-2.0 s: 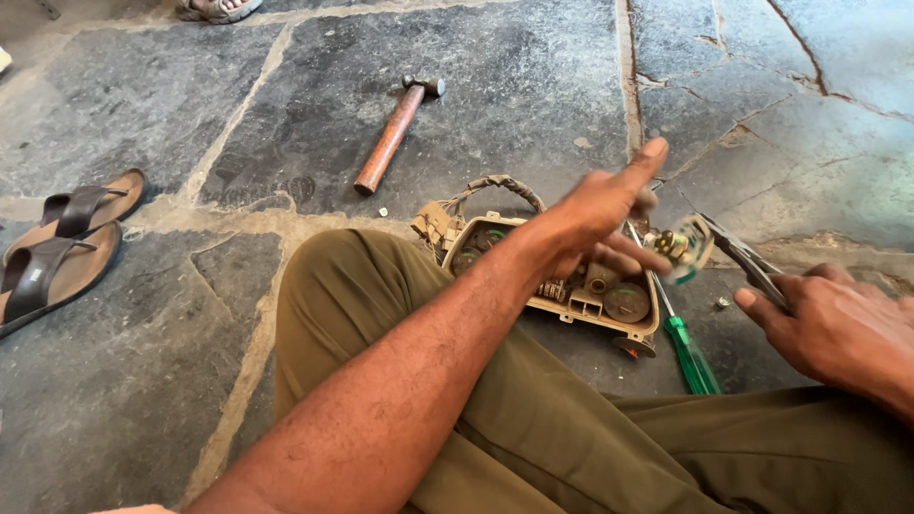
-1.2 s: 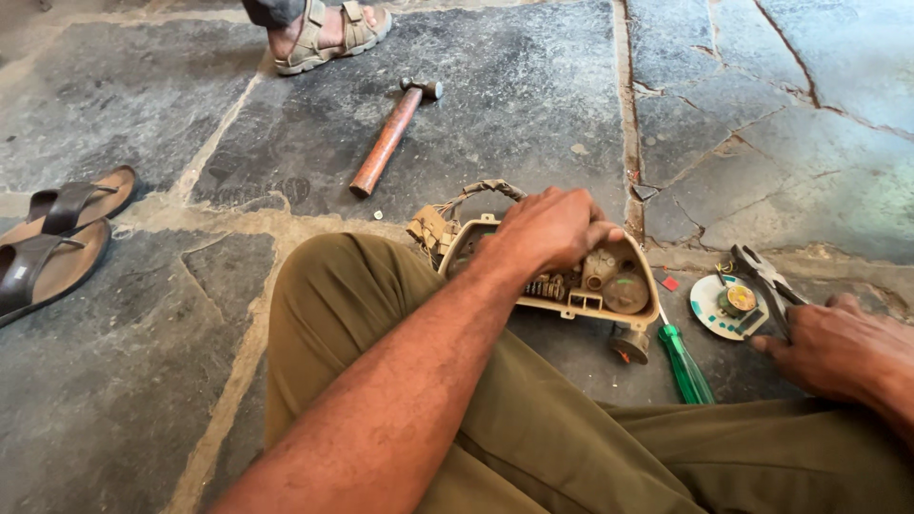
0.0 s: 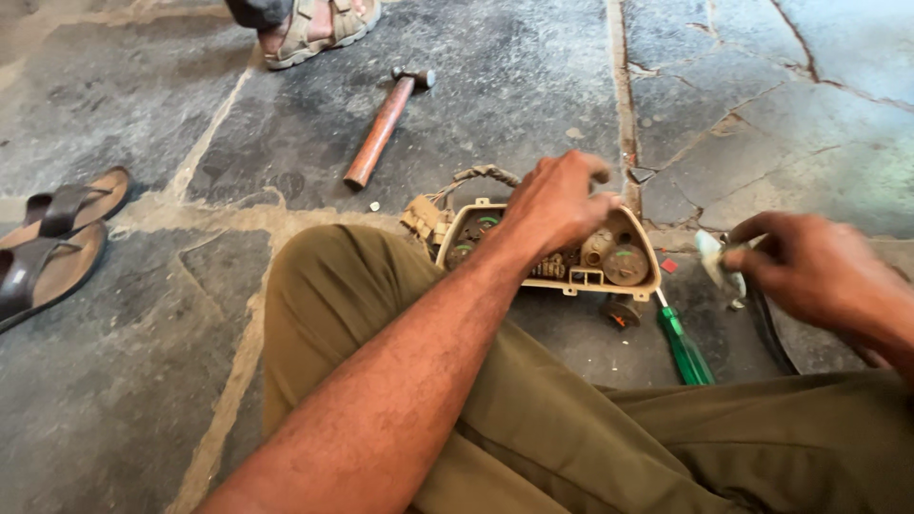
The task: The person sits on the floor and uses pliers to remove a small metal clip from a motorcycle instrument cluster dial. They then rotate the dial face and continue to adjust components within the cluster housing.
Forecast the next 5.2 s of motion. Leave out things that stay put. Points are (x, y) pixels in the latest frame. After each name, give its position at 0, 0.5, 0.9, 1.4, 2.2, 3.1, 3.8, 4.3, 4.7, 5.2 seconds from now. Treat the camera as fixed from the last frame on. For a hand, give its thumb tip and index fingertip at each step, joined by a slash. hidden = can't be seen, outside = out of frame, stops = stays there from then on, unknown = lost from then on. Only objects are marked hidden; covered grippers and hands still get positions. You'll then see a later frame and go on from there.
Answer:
pliers with red grip: (765, 317) (765, 317) (823, 285) (754, 290) stops
large round speedometer dial: (721, 267) (752, 232) (872, 204) (911, 162) (874, 188) (741, 351) stops
small gauge with orange needle: (620, 311) (620, 311) hidden hidden (690, 292) (714, 293) (759, 190) (726, 184) (722, 165) (724, 182)
left hand: (621, 201)/(610, 176) (666, 279)/(666, 260) (633, 282)/(676, 288) (649, 301)/(650, 295) (689, 311)/(672, 286) (677, 191)/(676, 180) (735, 251)/(746, 135) (739, 219)/(740, 149) (716, 168)/(710, 143) (721, 175)/(710, 176)
right hand: (734, 260)/(746, 248) (798, 223)/(779, 242) (877, 217)/(870, 220) outside (856, 193)/(858, 214) (727, 316)/(772, 293) (793, 190)/(747, 199) (782, 192)/(725, 213) (765, 191)/(764, 178) (745, 197)/(757, 190)

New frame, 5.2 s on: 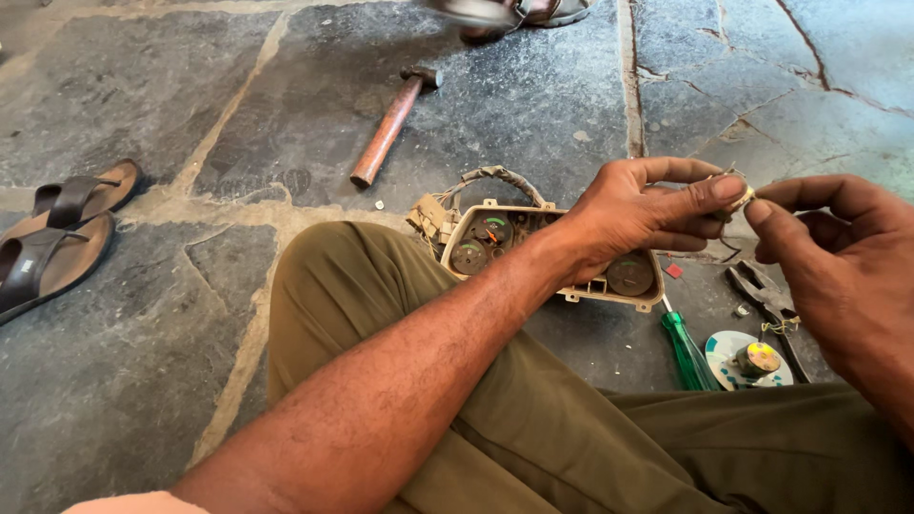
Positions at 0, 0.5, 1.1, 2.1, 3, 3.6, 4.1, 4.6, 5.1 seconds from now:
small gauge with orange needle: (734, 193) (730, 191) (718, 181) (715, 189) (716, 195) (716, 191) (712, 189) stops
left hand: (732, 187)/(719, 187) (732, 184)/(716, 181) (734, 209)/(725, 152) (729, 220)/(724, 156) (724, 226)/(724, 158) (726, 224)/(724, 158) (723, 222)/(719, 155) stops
right hand: (755, 209)/(767, 201) (766, 197)/(753, 207) (760, 204)/(752, 200) (763, 212)/(776, 181) (749, 231)/(750, 181) (748, 225)/(749, 183) (755, 220)/(758, 184) (749, 228)/(733, 198) (750, 229)/(740, 178)

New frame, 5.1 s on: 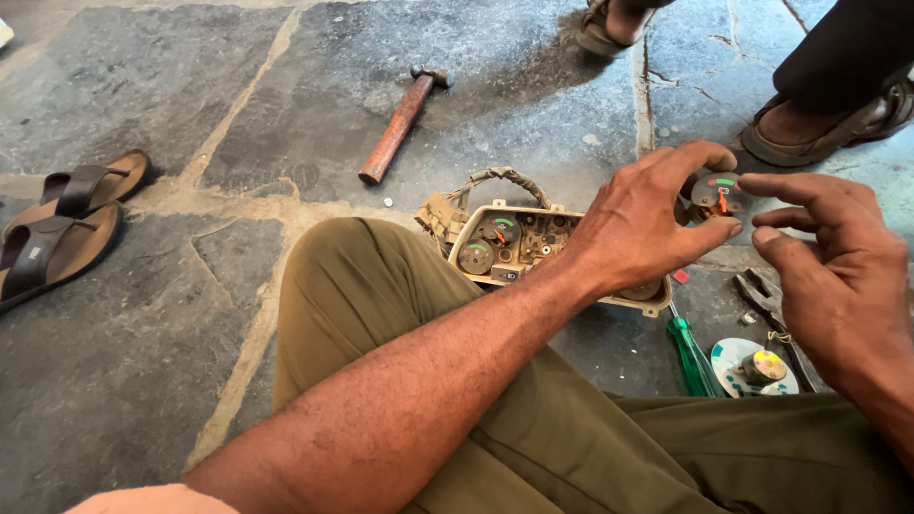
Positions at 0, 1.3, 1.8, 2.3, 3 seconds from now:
right hand: (762, 237)/(753, 186) (760, 246)/(742, 188) (766, 242)/(754, 195) (762, 242)/(735, 210) (770, 241)/(785, 193)

